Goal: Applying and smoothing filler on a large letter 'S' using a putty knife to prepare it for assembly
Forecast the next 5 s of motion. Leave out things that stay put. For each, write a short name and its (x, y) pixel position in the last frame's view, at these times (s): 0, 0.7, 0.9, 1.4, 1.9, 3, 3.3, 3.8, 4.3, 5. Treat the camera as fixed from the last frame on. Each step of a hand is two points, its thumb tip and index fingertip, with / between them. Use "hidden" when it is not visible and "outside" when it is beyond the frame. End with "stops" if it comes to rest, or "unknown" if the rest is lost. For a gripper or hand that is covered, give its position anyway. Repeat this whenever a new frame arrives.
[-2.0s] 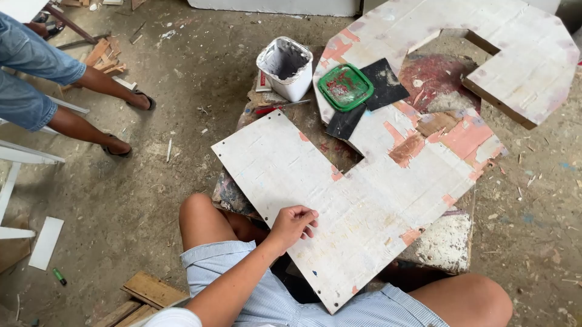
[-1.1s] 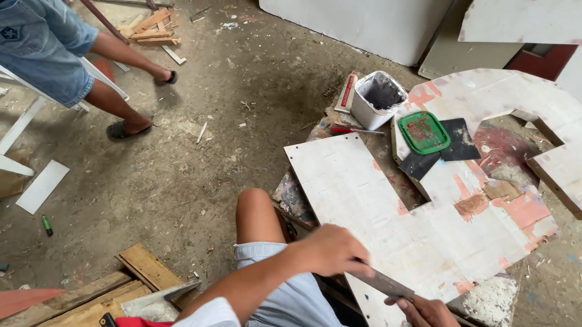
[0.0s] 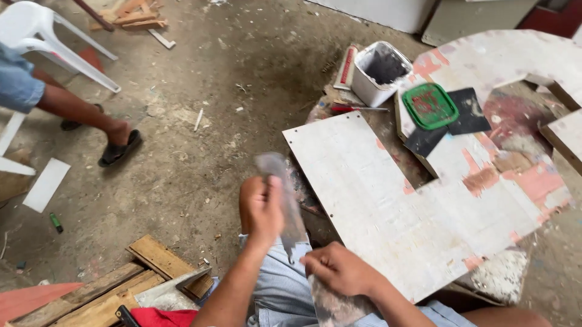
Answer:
long narrow putty knife blade: (284, 204) (280, 224) (314, 242) (287, 227) (266, 234) (255, 241) (256, 242) (261, 239) (256, 237) (364, 257)
wide rectangular metal scraper: (336, 304) (342, 259) (348, 242) (313, 230) (296, 226) (280, 232) (282, 235) (288, 233) (287, 226) (396, 250)
left hand: (273, 176)/(277, 202) (278, 187)/(297, 221) (325, 216)/(322, 213) (297, 208)/(300, 214) (279, 203)/(282, 208) (263, 210)/(264, 224) (256, 215)/(269, 218) (268, 211)/(271, 224) (262, 209)/(269, 218) (373, 239)/(371, 232)
right hand: (300, 261)/(310, 280) (338, 231)/(342, 242) (354, 220)/(348, 229) (391, 216)/(413, 206) (344, 206)/(358, 188) (320, 163)/(326, 143) (320, 143)/(328, 123) (308, 146)/(320, 123) (314, 228)/(309, 209) (408, 262)/(401, 252)

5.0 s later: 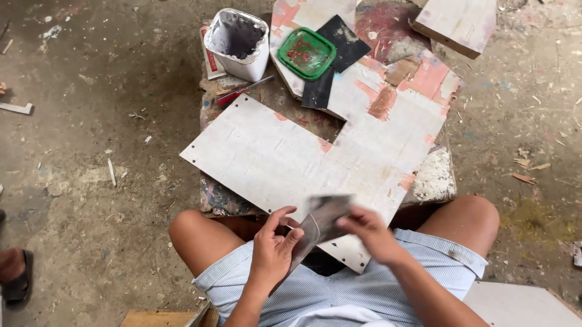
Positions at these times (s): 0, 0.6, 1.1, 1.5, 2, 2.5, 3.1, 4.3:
long narrow putty knife blade: (298, 247) (320, 218) (457, 163) (524, 165) (518, 162) (464, 159) (333, 183) (321, 196)
wide rectangular metal scraper: (329, 217) (455, 240) (466, 253) (501, 231) (491, 226) (455, 237) (400, 234) (383, 178)
left hand: (295, 229)/(298, 215) (313, 201)/(311, 198) (382, 195)/(367, 168) (384, 218)/(386, 191) (403, 185)/(391, 164) (395, 181)/(392, 164) (336, 179)/(339, 183) (319, 199)/(320, 199)
right hand: (343, 223)/(334, 216) (438, 211)/(415, 204) (443, 202)/(427, 221) (497, 200)/(472, 188) (485, 190)/(467, 183) (439, 196)/(419, 207) (378, 192)/(374, 200) (379, 156)/(382, 130)

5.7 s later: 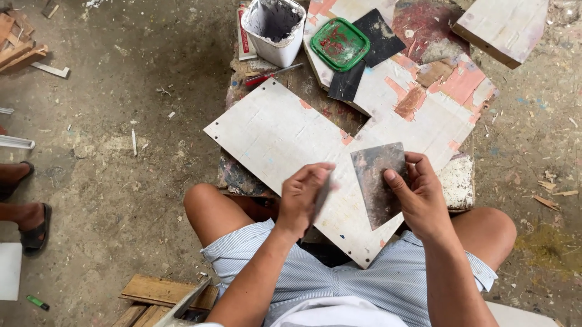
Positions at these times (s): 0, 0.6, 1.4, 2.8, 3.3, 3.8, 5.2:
long narrow putty knife blade: (322, 195) (302, 234) (198, 320) (278, 155) (307, 122) (344, 104) (283, 21)
wide rectangular metal scraper: (380, 184) (323, 242) (230, 225) (325, 262) (338, 214) (387, 163) (313, 66)
left hand: (321, 173)/(332, 171) (306, 211)/(305, 214) (208, 289)/(201, 306) (269, 147)/(277, 168) (301, 119)/(308, 129) (314, 112)/(326, 121) (294, 64)/(250, 33)
right hand: (391, 170)/(394, 157) (323, 228)/(314, 233) (234, 216)/(239, 227) (300, 226)/(325, 238) (324, 176)/(314, 169) (389, 138)/(377, 138) (294, 23)/(297, 22)

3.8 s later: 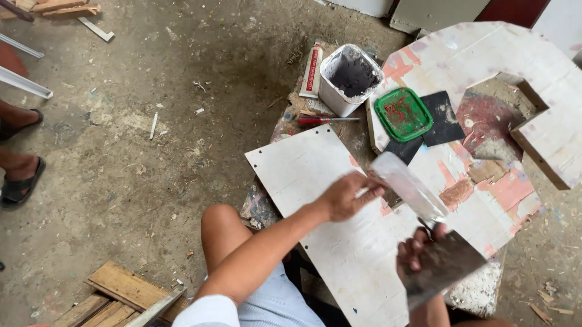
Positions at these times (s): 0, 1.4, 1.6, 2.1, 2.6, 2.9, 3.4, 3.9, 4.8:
long narrow putty knife blade: (409, 188) (374, 90) (361, 93) (360, 93) (361, 94) (376, 87) (359, 89) (359, 92) (401, 79)
wide rectangular metal scraper: (443, 268) (390, 142) (381, 141) (385, 133) (396, 129) (413, 137) (378, 133) (395, 126) (463, 136)
white plastic tub of filler: (349, 80) (357, 91) stops
left hand: (374, 185)/(381, 194) (357, 122)/(328, 82) (352, 120)/(329, 82) (351, 123)/(331, 81) (353, 124)/(332, 82) (363, 125)/(332, 83) (349, 116)/(333, 82) (352, 123)/(335, 81) (363, 125)/(329, 82)
right hand: (450, 242)/(437, 236) (386, 98)/(386, 95) (373, 97)/(373, 97) (370, 92)/(371, 92) (374, 92)/(376, 91) (399, 90)/(395, 90) (370, 96)/(366, 91) (370, 97)/(371, 97) (445, 88)/(441, 86)

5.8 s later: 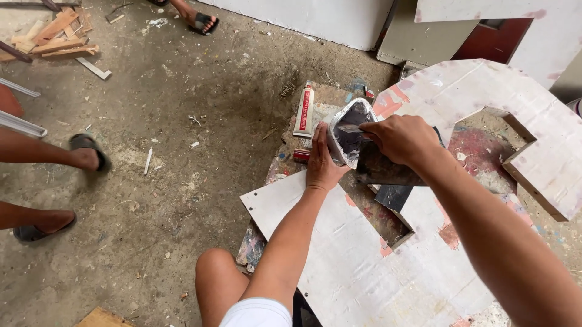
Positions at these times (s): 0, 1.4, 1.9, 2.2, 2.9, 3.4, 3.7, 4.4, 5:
long narrow putty knife blade: (356, 130) (380, 119) (450, 164) (488, 234) (397, 269) (357, 289) outside outside outside
wide rectangular metal scraper: (393, 163) (443, 162) (524, 255) outside outside outside outside outside outside
white plastic tub of filler: (351, 133) (353, 133) (342, 124) (342, 126) (346, 137) stops
left hand: (347, 162)/(326, 123) (357, 162)/(321, 123) (353, 154)/(312, 126) (355, 156)/(312, 127) (413, 300)/(400, 317) (361, 310)/(369, 290) outside outside outside
right hand: (372, 134)/(364, 130) (415, 121)/(405, 121) (496, 201)/(503, 228) (521, 313)/(507, 303) (417, 322)/(400, 321) outside/(463, 322) outside outside outside

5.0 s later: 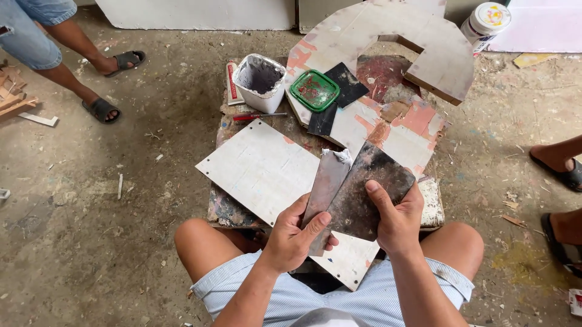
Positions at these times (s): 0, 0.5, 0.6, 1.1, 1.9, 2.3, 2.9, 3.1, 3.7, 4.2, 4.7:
long narrow putty knife blade: (325, 198) (334, 197) (333, 198) (334, 200) (323, 198) (315, 179) (321, 187) (322, 188) (320, 194) stops
wide rectangular metal scraper: (369, 192) (379, 190) (377, 189) (379, 193) (428, 179) (409, 187) (384, 195) (385, 196) (386, 197) (385, 197) (396, 196)
left hand: (326, 215)/(335, 199) (333, 214)/(345, 200) (332, 215)/(343, 202) (337, 221)/(346, 208) (317, 210)/(325, 210) (302, 192)/(308, 172) (303, 196)/(314, 182) (304, 196)/(315, 184) (299, 194)/(320, 190) (299, 194)/(329, 190) (301, 192)/(327, 189)
right hand: (372, 183)/(384, 172) (383, 182)/(395, 166) (382, 182)/(393, 164) (381, 185)/(389, 174) (449, 177)/(454, 160) (422, 185)/(428, 177) (391, 190)/(386, 188) (391, 190)/(386, 189) (387, 191)/(382, 187) (389, 192)/(389, 182) (399, 192)/(411, 183)

